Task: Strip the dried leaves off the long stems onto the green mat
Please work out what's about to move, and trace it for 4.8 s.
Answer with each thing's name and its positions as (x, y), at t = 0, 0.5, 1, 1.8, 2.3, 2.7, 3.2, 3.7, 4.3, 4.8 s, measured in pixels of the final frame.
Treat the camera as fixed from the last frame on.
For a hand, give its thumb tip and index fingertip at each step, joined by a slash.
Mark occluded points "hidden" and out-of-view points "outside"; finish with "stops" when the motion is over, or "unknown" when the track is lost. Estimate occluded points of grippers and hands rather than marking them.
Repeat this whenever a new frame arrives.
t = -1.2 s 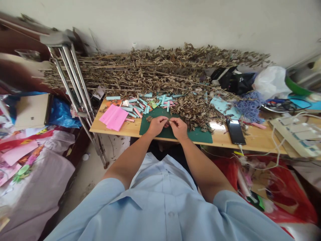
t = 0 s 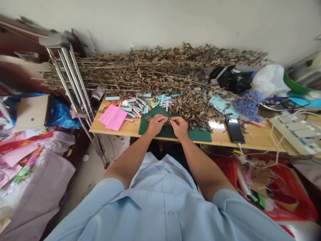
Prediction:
left hand: (167, 120)/(169, 120) (167, 120)/(169, 121) (165, 120)/(167, 122) (170, 147)/(171, 148) (159, 130)/(162, 128) (160, 122)/(164, 116) (163, 119)/(165, 116) (166, 122)/(168, 120) stops

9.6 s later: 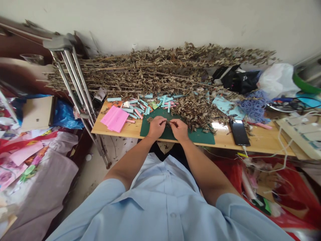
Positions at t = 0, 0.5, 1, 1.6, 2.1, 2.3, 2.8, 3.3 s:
right hand: (171, 123)/(170, 122) (171, 123)/(170, 121) (174, 124)/(173, 120) (179, 125)/(177, 119) (176, 125)/(173, 121) (175, 125)/(172, 121) (166, 125)/(165, 119) (167, 123)/(165, 121)

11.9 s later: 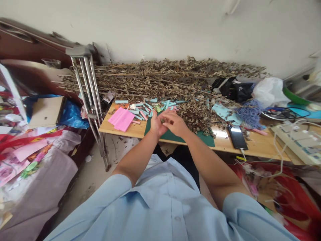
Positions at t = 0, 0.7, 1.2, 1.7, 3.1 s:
small clump of dried leaves: hidden (171, 125) (169, 127) (170, 128) (158, 122)
left hand: (156, 109)/(171, 109) (171, 123)/(171, 121) (170, 125)/(169, 123) (170, 127)/(170, 125) (156, 125)/(158, 120)
right hand: (165, 122)/(162, 116) (172, 124)/(172, 122) (170, 127)/(170, 124) (171, 128)/(170, 126) (163, 121)/(159, 118)

